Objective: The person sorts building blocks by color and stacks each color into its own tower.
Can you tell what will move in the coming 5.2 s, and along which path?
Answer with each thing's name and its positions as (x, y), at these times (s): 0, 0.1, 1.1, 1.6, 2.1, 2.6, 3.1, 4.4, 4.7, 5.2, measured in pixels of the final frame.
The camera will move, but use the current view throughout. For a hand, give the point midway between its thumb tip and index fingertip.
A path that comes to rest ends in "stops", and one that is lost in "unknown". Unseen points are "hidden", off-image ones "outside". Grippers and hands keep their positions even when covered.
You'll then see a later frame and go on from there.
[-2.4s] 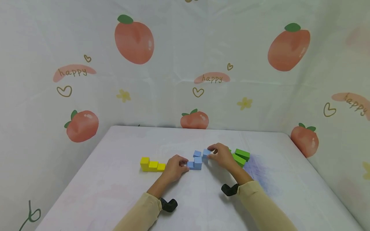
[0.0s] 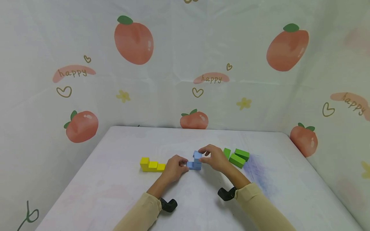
light blue cube: (196, 153) (196, 153) (196, 153) (195, 152) (194, 151) (193, 150) (193, 150) (197, 147) (197, 147) (198, 142)
right hand: (197, 157) (197, 155) (197, 146) (195, 149) (193, 149) (193, 149) (191, 149) (197, 148) (197, 147) (197, 143)

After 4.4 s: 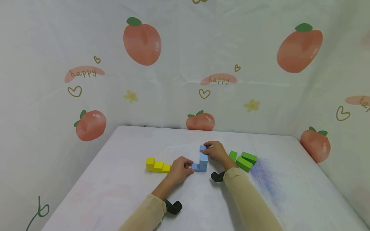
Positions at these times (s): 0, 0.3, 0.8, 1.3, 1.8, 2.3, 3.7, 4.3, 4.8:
left hand: (192, 168) (192, 168) (192, 168) (192, 168) (192, 168) (192, 168) (192, 168) (191, 167) (200, 178)
right hand: (202, 149) (203, 148) (203, 144) (203, 146) (204, 151) (204, 155) (211, 156) (221, 165) (231, 168)

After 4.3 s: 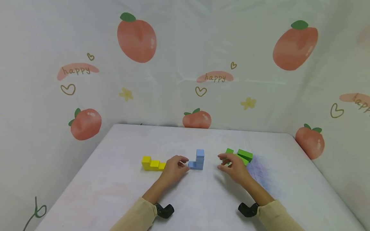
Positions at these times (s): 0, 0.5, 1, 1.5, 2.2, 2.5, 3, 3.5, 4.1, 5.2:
green rectangular block: (245, 161) (245, 161) (239, 161) (239, 159) (239, 160) (239, 160) (238, 161) (238, 163) (236, 166) (234, 167)
left hand: (188, 165) (196, 176) (214, 181) (225, 175) (233, 167) (233, 164) (233, 163) (233, 164) (231, 165) (227, 166)
right hand: (217, 163) (228, 165) (234, 162) (238, 159) (240, 159) (240, 161) (240, 162) (238, 164) (236, 166) (233, 166)

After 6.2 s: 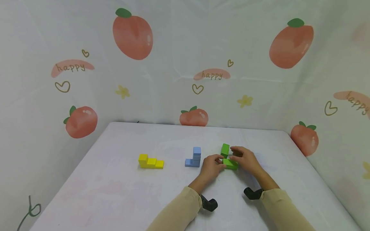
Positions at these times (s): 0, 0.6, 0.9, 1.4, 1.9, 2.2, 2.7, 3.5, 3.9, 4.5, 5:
green rectangular block: (225, 150) (225, 150) (225, 150) (227, 149) (231, 151) (233, 155) (234, 159) stops
green rectangular block: (237, 153) (239, 144) (239, 146) stops
right hand: (230, 153) (226, 149) (226, 149) (228, 148) (233, 149) (235, 152) (236, 156) (238, 156) (243, 148) (240, 144) (241, 143)

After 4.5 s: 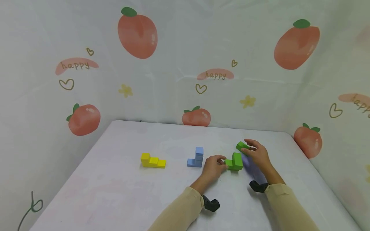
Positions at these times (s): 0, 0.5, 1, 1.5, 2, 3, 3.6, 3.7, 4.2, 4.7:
right hand: (243, 145) (243, 144) (243, 145) (241, 146) (242, 146) (247, 142) (247, 146) (247, 147) (244, 150) (244, 152)

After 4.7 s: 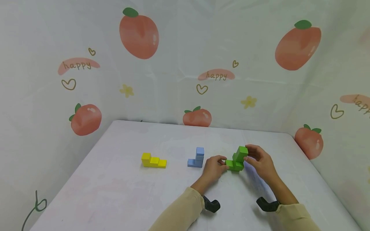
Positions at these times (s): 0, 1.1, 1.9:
left hand: (227, 165) (228, 166) (219, 173)
right hand: (245, 153) (246, 155) (253, 162)

